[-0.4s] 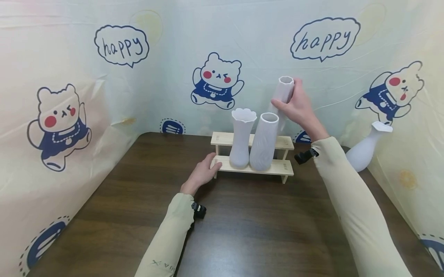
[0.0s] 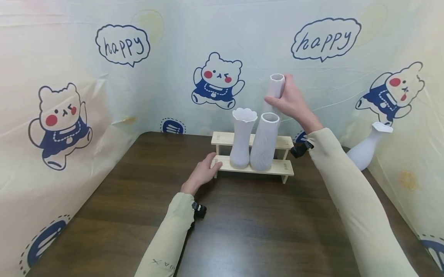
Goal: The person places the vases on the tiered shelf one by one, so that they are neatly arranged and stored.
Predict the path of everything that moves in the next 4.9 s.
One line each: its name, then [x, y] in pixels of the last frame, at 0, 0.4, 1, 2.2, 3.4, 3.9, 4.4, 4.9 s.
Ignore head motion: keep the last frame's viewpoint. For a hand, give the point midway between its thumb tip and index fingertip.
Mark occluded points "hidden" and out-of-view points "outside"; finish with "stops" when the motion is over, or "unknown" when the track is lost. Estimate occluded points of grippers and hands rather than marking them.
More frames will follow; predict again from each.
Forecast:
white ribbed tapered vase: [273, 102] [263, 102] [250, 103] [229, 111] stops
right hand: [265, 87] [256, 86] [243, 89] [223, 92] [222, 87] [222, 87] [234, 83] [249, 86]

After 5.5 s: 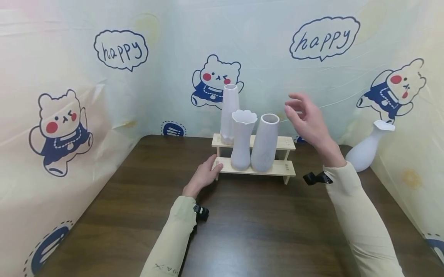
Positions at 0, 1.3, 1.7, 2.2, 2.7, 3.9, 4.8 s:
right hand: [281, 101] [333, 123] [350, 124] [364, 129] [369, 135] [367, 141] [369, 144]

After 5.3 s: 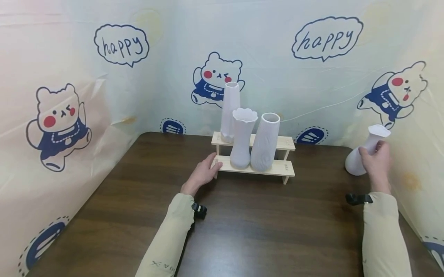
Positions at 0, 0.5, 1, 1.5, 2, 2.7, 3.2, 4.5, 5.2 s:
white bulbous vase with narrow neck and flared rim: [365, 152] [364, 147] [365, 142] [364, 138] [358, 133] [348, 128] [339, 127] [310, 120] [294, 117]
right hand: [366, 144] [366, 139] [367, 132] [367, 125] [361, 120] [351, 116] [341, 117] [309, 110] [292, 106]

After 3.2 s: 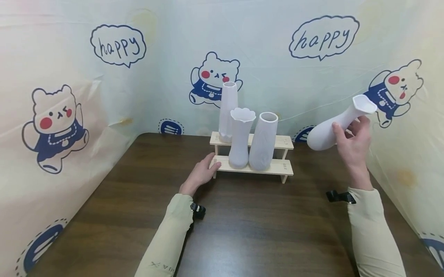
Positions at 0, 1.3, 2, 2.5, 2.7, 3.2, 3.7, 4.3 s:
white bulbous vase with narrow neck and flared rim: [336, 125] [308, 119] [292, 116] [285, 115] [284, 114] [279, 116] stops
right hand: [338, 116] [307, 109] [290, 105] [282, 104] [279, 103] [273, 104] [274, 104] [275, 111]

